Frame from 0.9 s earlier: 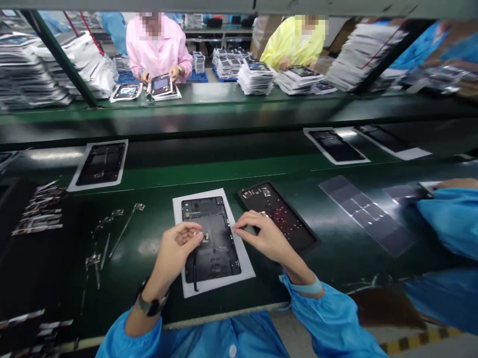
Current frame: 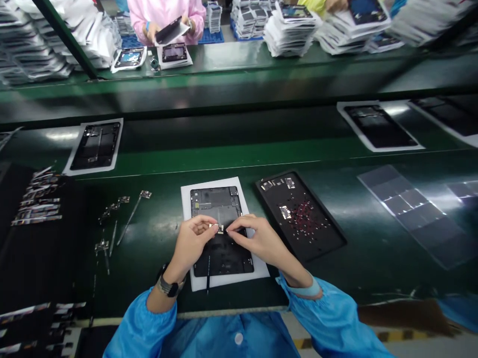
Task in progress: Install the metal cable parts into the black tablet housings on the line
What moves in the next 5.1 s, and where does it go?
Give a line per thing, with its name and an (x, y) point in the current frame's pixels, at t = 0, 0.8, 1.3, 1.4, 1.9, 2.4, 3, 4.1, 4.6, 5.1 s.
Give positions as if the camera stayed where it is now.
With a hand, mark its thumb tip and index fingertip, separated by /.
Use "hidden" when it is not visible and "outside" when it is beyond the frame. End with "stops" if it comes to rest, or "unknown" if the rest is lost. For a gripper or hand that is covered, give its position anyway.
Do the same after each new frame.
flex cable with small metal board: (214, 242) (211, 248) (211, 247) (212, 247) (219, 231) (219, 230) (218, 235) (238, 232) stops
left hand: (221, 226)/(218, 224) (223, 234)/(219, 227) (223, 232)/(219, 231) (223, 232)/(218, 231) (220, 232)/(220, 223) (221, 235)/(221, 234) (219, 239)/(222, 230) (232, 243)/(225, 239) (233, 244)/(227, 241) (232, 242)/(228, 236)
right hand: (229, 232)/(226, 235) (227, 239)/(228, 243) (227, 238)/(227, 241) (227, 237)/(227, 241) (226, 227)/(227, 237) (225, 228)/(226, 238) (229, 231)/(228, 239) (237, 250)/(237, 254) (237, 251)/(239, 256) (237, 244)/(238, 253)

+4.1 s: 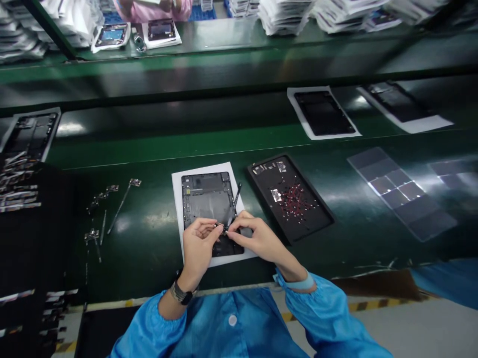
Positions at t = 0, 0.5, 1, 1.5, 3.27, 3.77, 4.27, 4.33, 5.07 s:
black tablet housing on white sheet: (211, 212) (211, 212) (211, 212) (211, 212) (211, 218) (181, 151) (150, 129) stops
black tablet housing on white sheet: (323, 112) (323, 112) (323, 112) (323, 112) (323, 112) (323, 112) (323, 112) (323, 112) (266, 106)
flex cable with small metal board: (230, 217) (234, 213) (235, 208) (237, 206) (85, 121) stops
left hand: (223, 226)/(216, 222) (223, 227)/(218, 224) (222, 225)/(219, 220) (223, 230)/(223, 217) (195, 176)/(194, 172) (182, 105)/(179, 105) (207, 98)/(201, 100) (227, 109)/(219, 111) (224, 112)/(220, 120)
right hand: (227, 232)/(228, 236) (228, 233)/(229, 238) (228, 227)/(229, 235) (228, 223)/(227, 235) (244, 217)/(239, 222) unknown

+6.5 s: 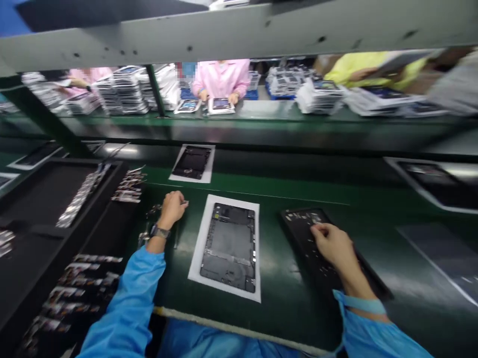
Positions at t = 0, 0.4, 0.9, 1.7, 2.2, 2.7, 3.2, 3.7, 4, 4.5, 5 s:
flex cable with small metal board: (184, 204) (185, 225) (234, 253) (237, 254) (235, 254) (237, 241) (237, 238) (236, 240) (213, 233) (241, 252) (247, 254)
left hand: (184, 204)/(185, 202) (194, 210)/(187, 205) (247, 236)/(239, 231) (244, 238)/(243, 237) (244, 238)/(241, 235) (242, 238)/(238, 237) (240, 239)/(241, 240) (241, 239)/(243, 229) (212, 215)/(207, 211) (235, 248)/(229, 240) (239, 255)/(231, 251)

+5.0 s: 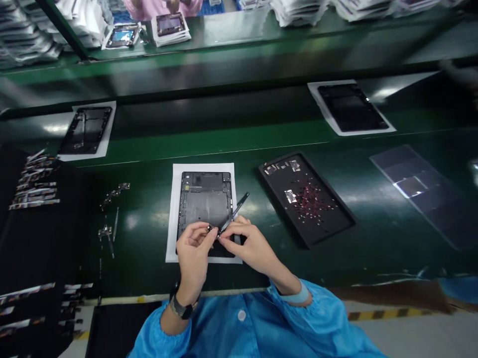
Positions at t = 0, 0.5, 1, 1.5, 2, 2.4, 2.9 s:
left hand: (216, 229)/(208, 226) (216, 231)/(211, 229) (216, 236)/(213, 225) (216, 237)/(214, 226) (216, 236)/(216, 225) stops
right hand: (219, 238)/(220, 245) (220, 238)/(222, 246) (220, 235)/(222, 244) (221, 233)/(221, 245) (221, 232)/(222, 245) (225, 224)/(231, 242) (224, 226)/(229, 243)

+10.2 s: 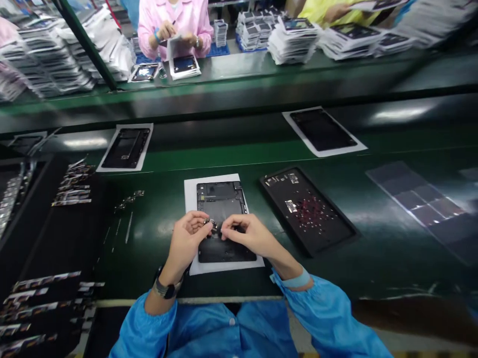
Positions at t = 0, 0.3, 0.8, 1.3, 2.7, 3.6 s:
flex cable with small metal board: (208, 230) (209, 235) (208, 239) (208, 239) (218, 225) (214, 229)
left hand: (214, 223)/(208, 218) (215, 222)/(210, 216) (217, 224)/(212, 220) (216, 223)/(211, 219) (219, 227)/(219, 214) (220, 230)/(220, 219)
right hand: (220, 230)/(222, 236) (222, 227)/(222, 233) (221, 227)/(221, 232) (221, 227)/(221, 232) (222, 219)/(224, 232) (223, 221)/(222, 233)

